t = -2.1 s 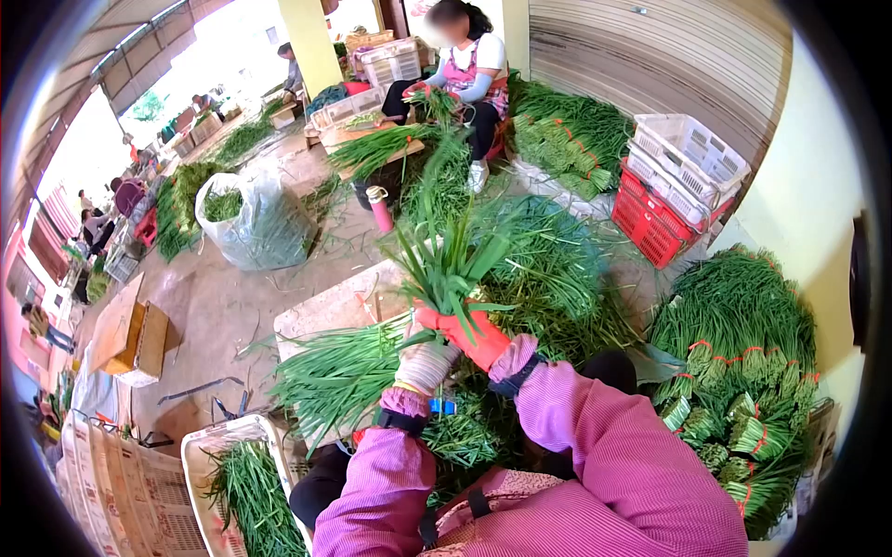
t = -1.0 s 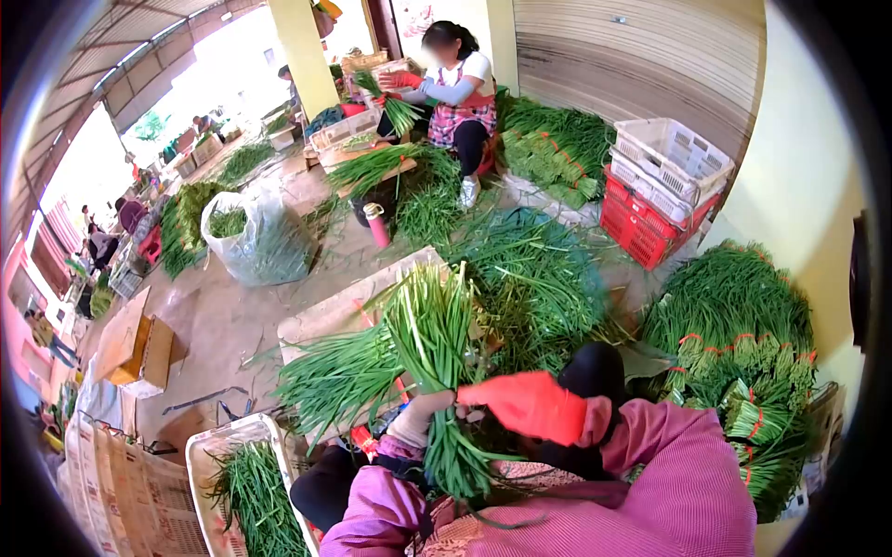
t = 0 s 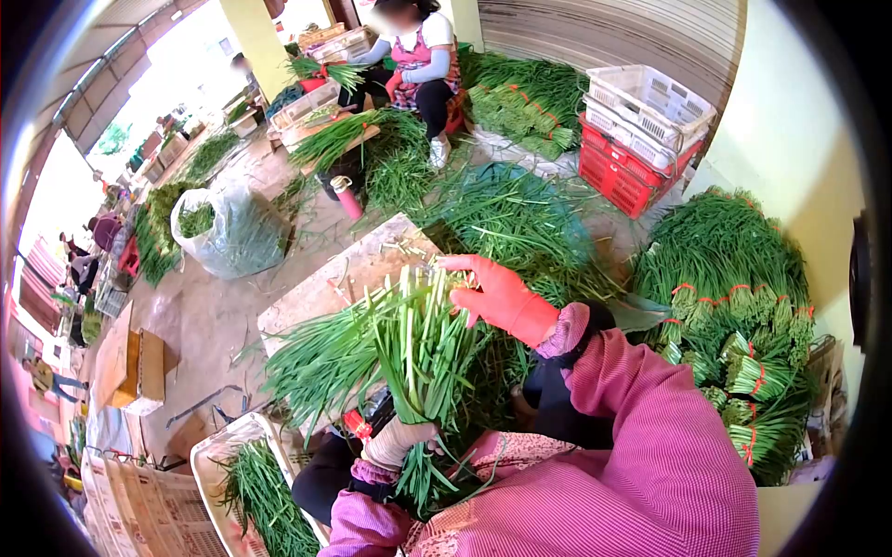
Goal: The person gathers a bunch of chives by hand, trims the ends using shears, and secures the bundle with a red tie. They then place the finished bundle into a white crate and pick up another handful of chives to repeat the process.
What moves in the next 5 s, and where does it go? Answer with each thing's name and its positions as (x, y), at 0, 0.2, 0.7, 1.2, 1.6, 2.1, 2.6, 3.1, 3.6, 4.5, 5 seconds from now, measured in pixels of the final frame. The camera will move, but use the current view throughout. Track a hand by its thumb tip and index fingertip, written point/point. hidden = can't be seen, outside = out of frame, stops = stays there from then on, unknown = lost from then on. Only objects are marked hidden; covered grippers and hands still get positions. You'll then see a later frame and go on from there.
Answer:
bunch of green chives: (422, 373) (425, 372) (432, 385) (441, 389) (444, 388) (435, 389) (437, 386) (447, 389) (444, 394) stops
left hand: (435, 425)/(440, 417) (433, 426)/(437, 416) (438, 441)/(444, 421) (446, 444)/(455, 421) (443, 442)/(450, 423) (438, 444)/(443, 424) (439, 443)/(443, 420) (440, 437)/(443, 415) (420, 427)/(413, 384) (393, 413)/(407, 378) (383, 414)/(399, 385)
right hand: (453, 293)/(444, 262) (472, 271)/(460, 259) (452, 296)/(452, 279) (447, 319)/(450, 287) (472, 264)/(471, 260) (522, 219)/(519, 221) (486, 301)/(482, 294) (495, 281)/(487, 286) (532, 219)/(541, 198) (485, 337)/(482, 331) (519, 253)/(510, 254)

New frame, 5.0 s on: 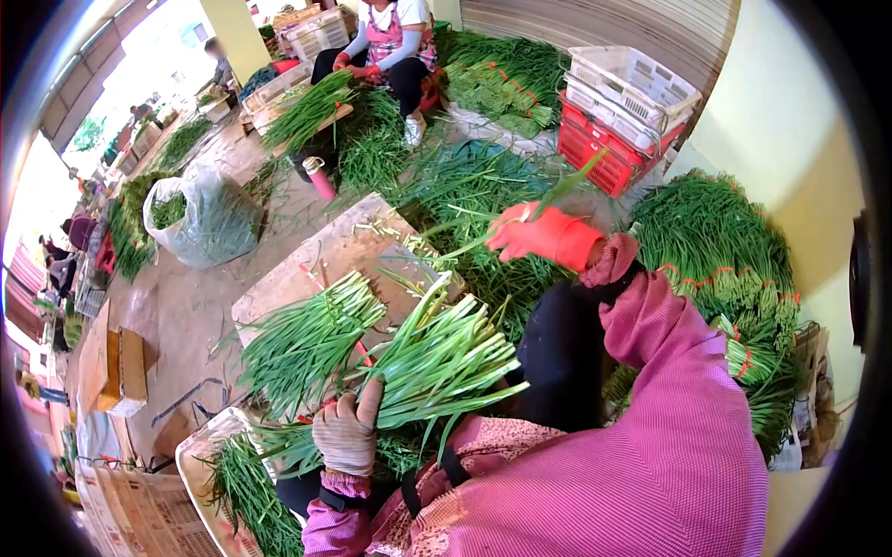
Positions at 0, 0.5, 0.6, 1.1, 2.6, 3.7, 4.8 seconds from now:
bunch of green chives: (418, 382) (421, 394) (419, 394) (419, 392) (405, 382) (397, 373) (407, 369)
left hand: (360, 405)/(375, 374) (366, 411)/(384, 386) (364, 412)/(382, 388) (366, 405)/(385, 378) (352, 408)/(362, 377) (351, 406)/(356, 365) (404, 422)/(405, 403)
right hand: (497, 231)/(488, 233) (485, 269)/(472, 272) (502, 223)/(501, 218) (456, 353)/(469, 325) (511, 225)/(515, 228) (452, 312)/(441, 304) (455, 264)/(459, 256)

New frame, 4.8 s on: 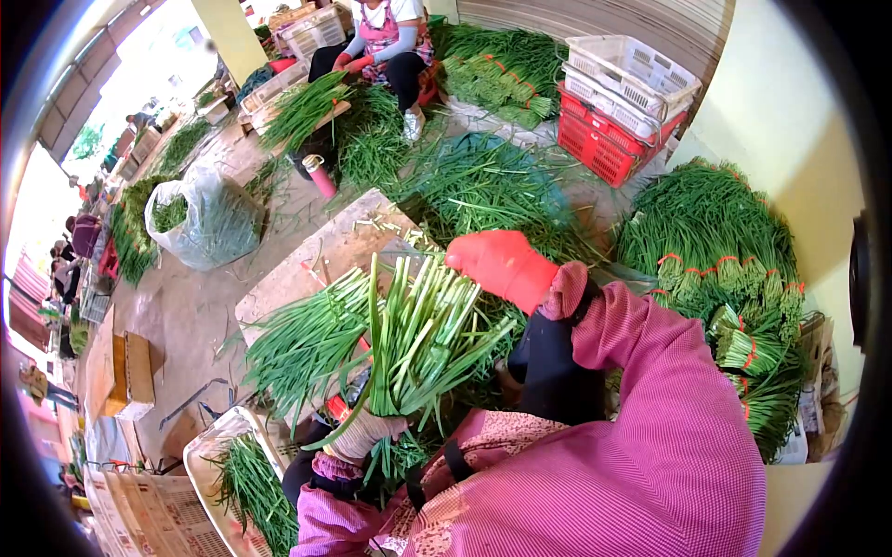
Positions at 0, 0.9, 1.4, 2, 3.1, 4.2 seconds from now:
left hand: (406, 418)/(408, 398) (407, 426)/(413, 414) (403, 427)/(409, 417) (405, 421)/(411, 408) (394, 422)/(404, 409) (389, 412)/(404, 399)
right hand: (453, 258)/(458, 250) (441, 279)/(432, 278) (485, 178)/(490, 173) (443, 268)/(438, 267) (466, 171)/(459, 184) (454, 275)/(458, 291)

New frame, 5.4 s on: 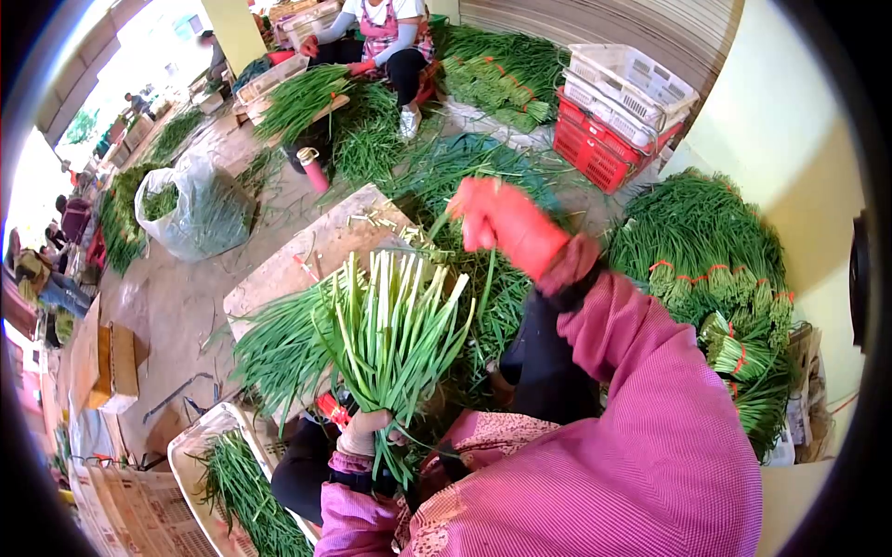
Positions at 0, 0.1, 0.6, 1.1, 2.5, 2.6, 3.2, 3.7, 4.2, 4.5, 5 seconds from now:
bunch of green chives: (390, 358) (391, 358) (394, 357) (391, 352) (380, 356) (380, 353) (377, 343) (413, 342) (427, 339) (432, 346) (432, 346)
left hand: (385, 414)/(400, 406) (384, 414)/(400, 406) (390, 410)/(406, 399) (387, 407)/(405, 398) (372, 402)/(392, 409) (371, 399)/(393, 406) (377, 392)/(397, 385) (438, 392)/(445, 378) (448, 386)/(445, 376) (453, 395)/(449, 390) (448, 392)/(445, 376)
right hand: (465, 190)/(454, 209) (464, 167)/(469, 159) (427, 272)/(423, 261) (446, 278)/(466, 281) (479, 173)/(493, 149) (453, 197)/(455, 184) (459, 290)/(449, 315) (437, 247)/(398, 262) (425, 326)/(420, 313) (442, 326)/(449, 318) (480, 216)/(482, 240)

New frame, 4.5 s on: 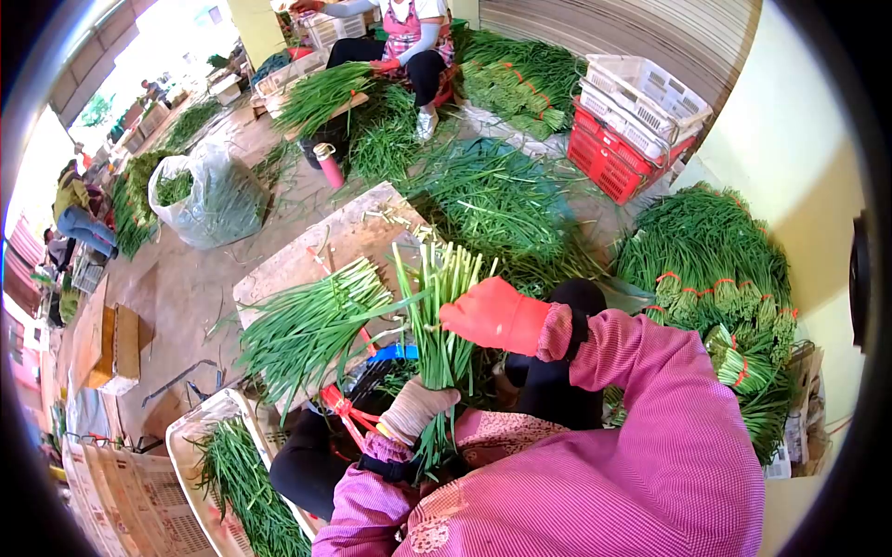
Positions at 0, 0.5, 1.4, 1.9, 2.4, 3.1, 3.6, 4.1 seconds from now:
bunch of green chives: (442, 341) (442, 341) (431, 340) (423, 337) (409, 328) (422, 334) (419, 337) (409, 337)
left hand: (459, 391)/(456, 385) (455, 387)/(453, 371) (447, 385)/(445, 370) (442, 387)/(441, 382) (431, 376)/(432, 376) (443, 374)/(445, 379) (430, 380)/(435, 388) (419, 381)/(428, 392)
right hand: (454, 320)/(461, 313) (496, 215)/(496, 239) (458, 253)/(481, 278) (489, 202)/(502, 187) (477, 226)/(481, 222) (435, 299)/(441, 287) (474, 196)/(475, 189) (450, 281)/(458, 270)

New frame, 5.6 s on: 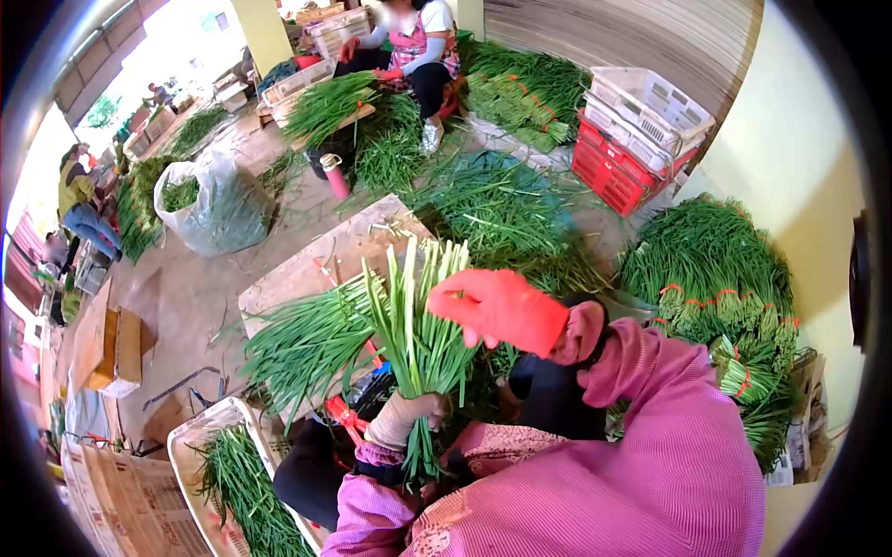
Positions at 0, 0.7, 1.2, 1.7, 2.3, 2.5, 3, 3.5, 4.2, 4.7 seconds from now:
bunch of green chives: (424, 352) (437, 351) (428, 346) (405, 355) (429, 453) (442, 456) (447, 455) (452, 454) (439, 458) (444, 454)
left hand: (441, 399)/(441, 401) (450, 402)/(449, 399) (440, 392)/(441, 387) (419, 399)/(418, 398) (402, 493)/(392, 457) (430, 522)/(409, 479) (438, 445)/(415, 413) (425, 438)/(446, 431) (402, 439)/(428, 428) (435, 456)/(441, 437)
right hand: (439, 303)/(446, 310) (455, 283)/(457, 296) (459, 263)/(452, 261) (522, 189)/(521, 190) (406, 358)/(374, 372) (397, 378)/(370, 394) (419, 384)/(399, 399) (437, 421)/(446, 397) (453, 327)/(446, 342) (428, 377)/(426, 384)

